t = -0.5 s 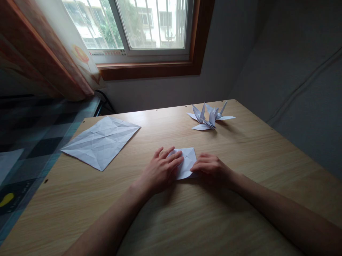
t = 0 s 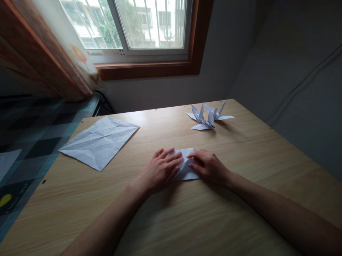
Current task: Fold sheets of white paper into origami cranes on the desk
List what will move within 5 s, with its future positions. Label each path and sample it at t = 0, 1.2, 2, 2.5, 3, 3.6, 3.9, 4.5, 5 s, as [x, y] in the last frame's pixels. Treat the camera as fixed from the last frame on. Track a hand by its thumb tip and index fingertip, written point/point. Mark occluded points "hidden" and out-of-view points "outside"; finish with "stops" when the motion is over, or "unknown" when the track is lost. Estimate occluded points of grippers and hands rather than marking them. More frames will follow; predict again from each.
left hand: [179, 168]/[184, 162] [182, 177]/[186, 162] [183, 179]/[187, 164] [183, 179]/[186, 163] [181, 178]/[187, 157] [185, 181]/[186, 152] [178, 167]/[188, 157] [176, 171]/[186, 155] [183, 166]/[181, 171]
right hand: [191, 165]/[188, 160] [192, 160]/[184, 158] [194, 157]/[190, 155] [194, 158]/[190, 158] [193, 158]/[188, 159] [193, 156]/[189, 155] [193, 157]/[189, 156] [195, 157]/[191, 150] [188, 167]/[190, 168]

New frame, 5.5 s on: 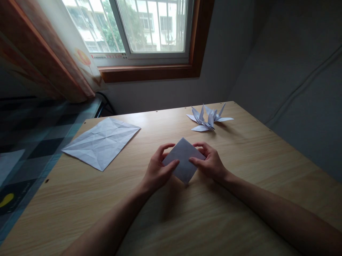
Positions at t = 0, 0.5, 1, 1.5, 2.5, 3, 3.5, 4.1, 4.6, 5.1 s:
left hand: [179, 161]/[176, 147] [184, 179]/[190, 165] [180, 169]/[181, 166] [180, 166]/[173, 163] [177, 163]/[175, 158] [177, 164]/[175, 158] [177, 163]/[174, 157] [178, 165]/[179, 158] [179, 171]/[184, 160] [182, 177]/[188, 164]
right hand: [190, 160]/[191, 148] [193, 156]/[189, 151] [188, 169]/[189, 174] [186, 166]/[192, 171] [187, 166]/[190, 167] [189, 164]/[189, 166] [188, 166]/[189, 168] [200, 164]/[186, 156] [192, 159]/[187, 155] [194, 155]/[190, 154]

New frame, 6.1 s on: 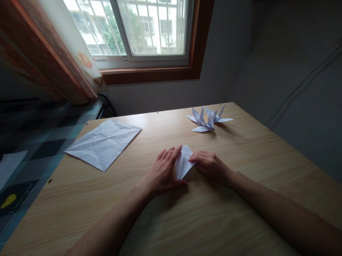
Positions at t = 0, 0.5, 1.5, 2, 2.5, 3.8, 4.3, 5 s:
white folded origami paper: [184, 161] [184, 161] [185, 160] [185, 157] [184, 160] [185, 156] [184, 153] [183, 156]
left hand: [187, 186]/[182, 147] [185, 179]/[177, 142] [185, 176]/[178, 166] [174, 164]/[173, 170] [181, 170]/[178, 175] [180, 166]/[178, 167] [177, 158]/[177, 144] [179, 160]/[177, 157]
right hand: [198, 163]/[190, 165] [193, 177]/[198, 171] [198, 161]/[198, 166] [189, 185]/[185, 180] [181, 183]/[181, 174] [190, 166]/[195, 169] [190, 166]/[190, 164] [187, 170]/[186, 171]

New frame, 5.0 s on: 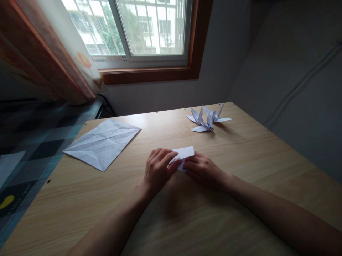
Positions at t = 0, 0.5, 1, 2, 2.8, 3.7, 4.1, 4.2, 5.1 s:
left hand: [178, 159]/[176, 156] [177, 160]/[174, 164] [187, 175]/[186, 169] [185, 173]/[182, 174] [184, 172]/[182, 172] stops
right hand: [186, 170]/[185, 171] [186, 171]/[182, 170] [189, 170]/[183, 164] [193, 160]/[189, 162] [192, 162]/[189, 163] [193, 165]/[189, 166] [193, 166]/[191, 168] [193, 167]/[192, 169] [190, 162]/[188, 164]

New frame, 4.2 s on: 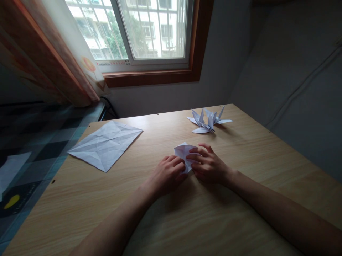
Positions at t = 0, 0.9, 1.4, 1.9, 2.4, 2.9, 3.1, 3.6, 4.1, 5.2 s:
left hand: [185, 174]/[183, 173] [186, 174]/[184, 172] [185, 174]/[184, 173] [185, 175]/[183, 173] [186, 178]/[183, 177] [186, 184]/[191, 170] [187, 184]/[188, 172] [186, 182]/[185, 175] [185, 180]/[187, 172] [186, 184]/[188, 174]
right hand: [195, 168]/[193, 170] [191, 163]/[189, 166] [190, 163]/[188, 150] [192, 159]/[192, 141] [197, 159]/[190, 149] [193, 164]/[187, 154] [196, 159]/[188, 153] [194, 155]/[187, 155] [191, 159]/[185, 152] [195, 157]/[185, 151]

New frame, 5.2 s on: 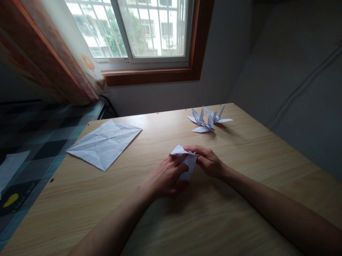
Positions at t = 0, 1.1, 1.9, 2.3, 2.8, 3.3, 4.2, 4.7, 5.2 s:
left hand: [186, 183]/[187, 173] [183, 171]/[192, 167] [182, 169]/[186, 163] [176, 166]/[183, 163] [180, 166]/[183, 163] [188, 181]/[182, 162] [178, 164]/[183, 150] [182, 169]/[184, 162] [183, 173]/[183, 161]
right hand: [194, 157]/[184, 150] [188, 163]/[182, 150] [192, 155]/[194, 156] [194, 167]/[186, 165] [180, 187]/[186, 169] [188, 163]/[189, 151] [189, 164]/[185, 163] [185, 167]/[178, 154] [196, 166]/[192, 152]

